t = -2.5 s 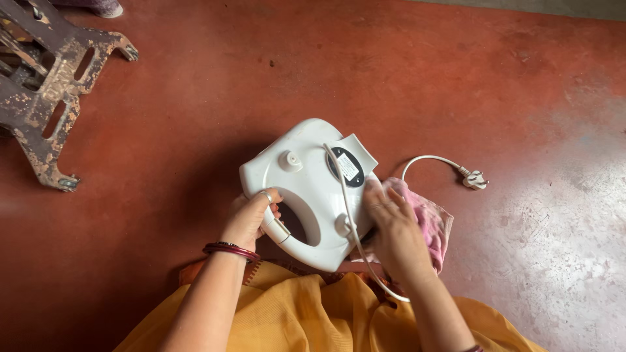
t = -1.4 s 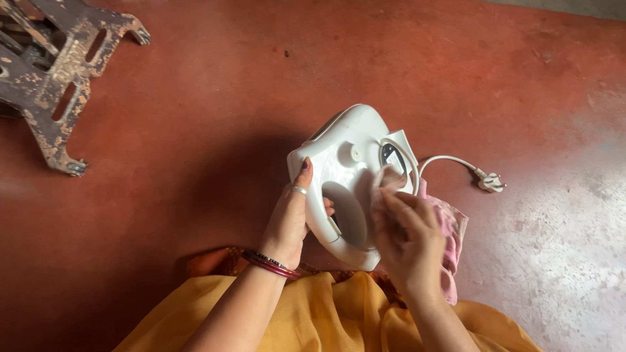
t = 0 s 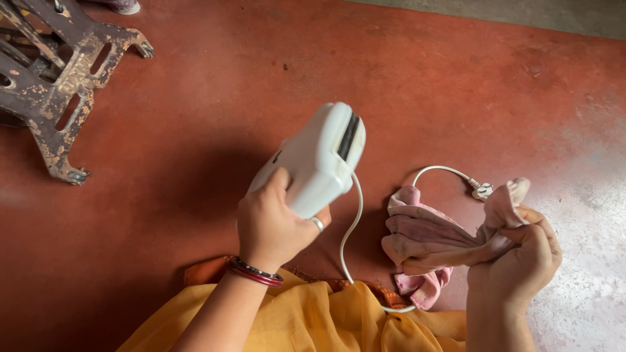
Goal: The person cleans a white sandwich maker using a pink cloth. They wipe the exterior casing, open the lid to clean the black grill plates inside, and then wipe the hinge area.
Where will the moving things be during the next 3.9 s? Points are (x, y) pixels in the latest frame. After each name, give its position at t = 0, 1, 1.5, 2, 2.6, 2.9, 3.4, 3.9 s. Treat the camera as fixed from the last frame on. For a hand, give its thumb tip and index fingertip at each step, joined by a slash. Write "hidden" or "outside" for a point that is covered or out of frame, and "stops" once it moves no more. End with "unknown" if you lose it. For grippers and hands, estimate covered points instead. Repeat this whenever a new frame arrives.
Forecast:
white sandwich maker: (311, 164) (330, 197) (332, 204) (335, 205) (331, 204) stops
pink cloth: (445, 240) (426, 235) (422, 242) (420, 243) (404, 218) (400, 221) (398, 228) (383, 235)
left hand: (323, 199)/(296, 187) (336, 275)/(345, 257) (335, 278)/(324, 273) (266, 213)/(276, 200) (276, 213)/(267, 196) (275, 218)/(266, 189) (273, 219)/(264, 188) (272, 210)/(269, 207)
right hand: (513, 230)/(504, 217) (368, 247)/(344, 225) (349, 256)/(336, 229) (349, 240)/(335, 227) (376, 224)/(366, 210) (356, 227)/(348, 209) (336, 234)/(333, 205) (315, 262)/(305, 223)

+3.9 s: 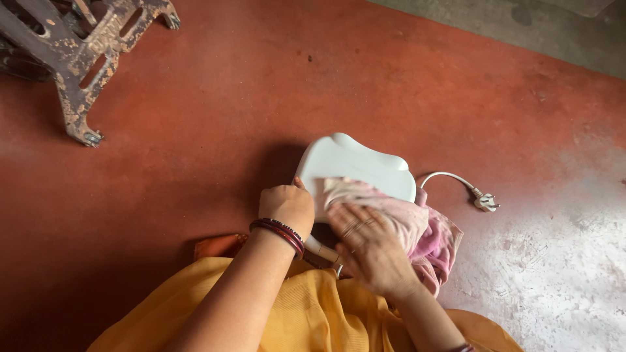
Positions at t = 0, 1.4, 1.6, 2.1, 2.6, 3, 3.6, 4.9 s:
pink cloth: (411, 227) (388, 200) (390, 193) (405, 208) (398, 223) (418, 215) (406, 211) (408, 212)
left hand: (300, 193)/(293, 191) (301, 187)/(295, 173) (304, 183)/(295, 186) (306, 212)/(301, 172) (317, 269)/(310, 169) (315, 267)/(314, 169) (319, 267)/(314, 169) (319, 227)/(311, 179)
right hand: (341, 246)/(336, 208) (311, 208)/(298, 168) (304, 185)/(303, 138) (344, 197)/(358, 158) (369, 151)/(382, 155) (366, 157)/(377, 148) (372, 258)/(385, 235) (358, 239)/(359, 231)

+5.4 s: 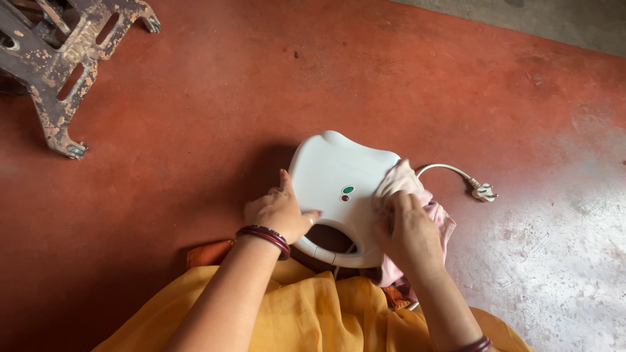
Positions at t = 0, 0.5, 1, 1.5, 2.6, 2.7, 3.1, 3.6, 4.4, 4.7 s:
white sandwich maker: (345, 196) (335, 199) (344, 190) (356, 179) (349, 193) (348, 193) stops
pink cloth: (419, 210) (404, 259) (417, 258) (421, 264) (408, 244) (406, 244) (404, 245) (399, 244) (393, 245) (394, 244)
left hand: (319, 216)/(279, 169) (331, 261)/(331, 256) (338, 259)/(334, 250) (357, 244)/(357, 228) (289, 213)/(283, 190) (292, 219)/(278, 191) (280, 216)/(280, 210) (283, 212)/(280, 206) (284, 222)/(277, 208) (282, 221)/(276, 208)
right hand: (380, 220)/(390, 208) (405, 227)/(409, 212) (392, 294)/(398, 281) (381, 281)/(385, 258) (318, 267)/(307, 243) (322, 268)/(316, 241) (309, 263)/(316, 235) (310, 264)/(310, 239) stops

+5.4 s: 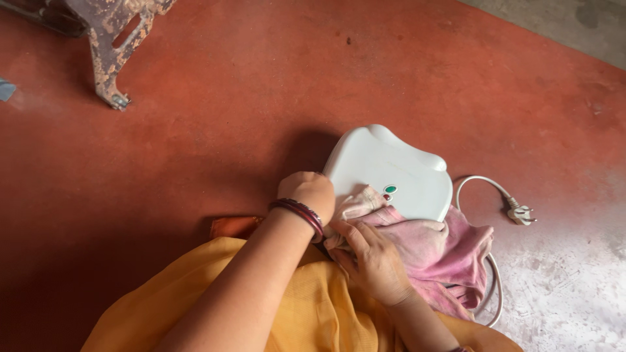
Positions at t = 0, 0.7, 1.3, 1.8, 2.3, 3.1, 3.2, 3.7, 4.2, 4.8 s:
white sandwich maker: (386, 190) (381, 195) (377, 195) (369, 197) (376, 195) (380, 187) (382, 187) (387, 194) stops
pink cloth: (435, 250) (410, 231) (368, 230) (387, 226) (396, 226) (390, 238) (391, 236) (435, 268) (475, 224) (458, 226)
left hand: (318, 197)/(318, 194) (304, 170)/(310, 173) (302, 167)/(308, 171) (303, 163)/(309, 167) (311, 171)/(314, 173) (346, 223)/(349, 154) (345, 225)/(352, 152) (344, 220)/(356, 156) (352, 223)/(359, 155) (348, 224)/(357, 156)
right hand: (333, 251)/(336, 226) (334, 204)/(348, 160) (328, 177)/(327, 161) (300, 219)/(311, 171) (322, 243)/(330, 205) (407, 213)/(456, 193) (405, 227)/(454, 206) (466, 274)/(475, 269) (432, 217)/(438, 204) (392, 223)/(387, 198)

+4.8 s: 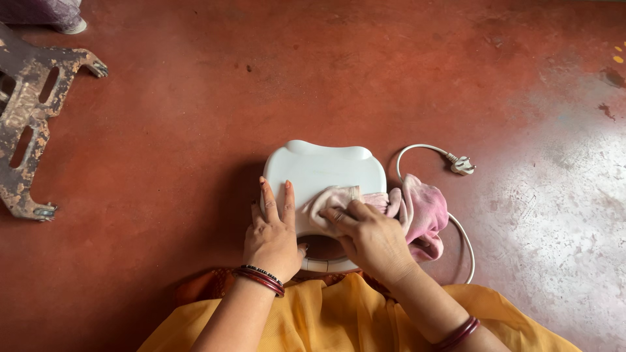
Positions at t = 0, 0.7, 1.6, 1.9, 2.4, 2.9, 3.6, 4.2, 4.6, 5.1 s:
white sandwich maker: (325, 202) (324, 202) (318, 202) (323, 203) (322, 203) (302, 199) (304, 200) (320, 199) stops
pink cloth: (399, 212) (394, 208) (412, 195) (400, 207) (415, 206) (402, 237) (396, 241) (401, 228) (404, 233) (408, 233)
left hand: (303, 248)/(283, 181) (304, 246)/(285, 182) (332, 249)/(328, 198) (333, 271)/(327, 254) (328, 273)/(320, 269) (347, 255)/(334, 252) (315, 265)/(319, 269) (320, 224)/(335, 206) (327, 235)/(306, 178) (330, 237)/(305, 178)
right hand: (339, 233)/(325, 211) (340, 228)/(333, 206) (381, 194)/(387, 192) (350, 234)/(342, 209) (395, 226)/(403, 227) (390, 211)/(397, 215) (351, 279)/(344, 233) (394, 223)/(374, 206) (376, 269)/(360, 241) (377, 273)/(367, 238)

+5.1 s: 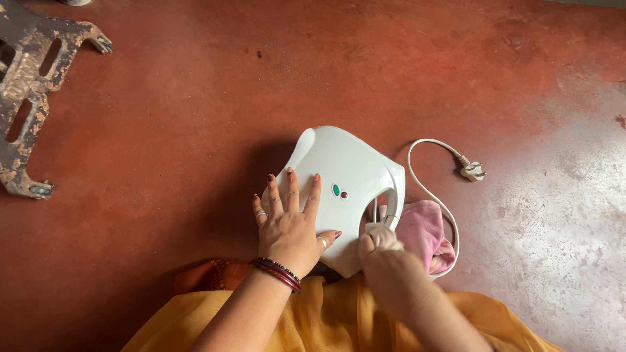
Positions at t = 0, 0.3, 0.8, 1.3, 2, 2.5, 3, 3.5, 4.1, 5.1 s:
pink cloth: (416, 235) (411, 222) (413, 223) (413, 234) (407, 240) (389, 226) (386, 214) (402, 206) (393, 183) (399, 200)
left hand: (338, 233)/(316, 172) (337, 235)/(315, 174) (337, 236)/(314, 175) (338, 237)/(315, 175) (281, 222)/(287, 184) (285, 214)/(284, 186) (280, 218)/(279, 183) (282, 219)/(279, 183) (281, 222)/(279, 183) (286, 216)/(281, 180)
right hand: (382, 272)/(373, 236) (405, 241)/(390, 205) (408, 251)/(381, 213) (377, 266)/(367, 243) (341, 259)/(329, 220) (334, 263)/(310, 224) (346, 245)/(330, 205) (397, 194)/(413, 173) (390, 198)/(394, 166) (395, 204)/(402, 190)

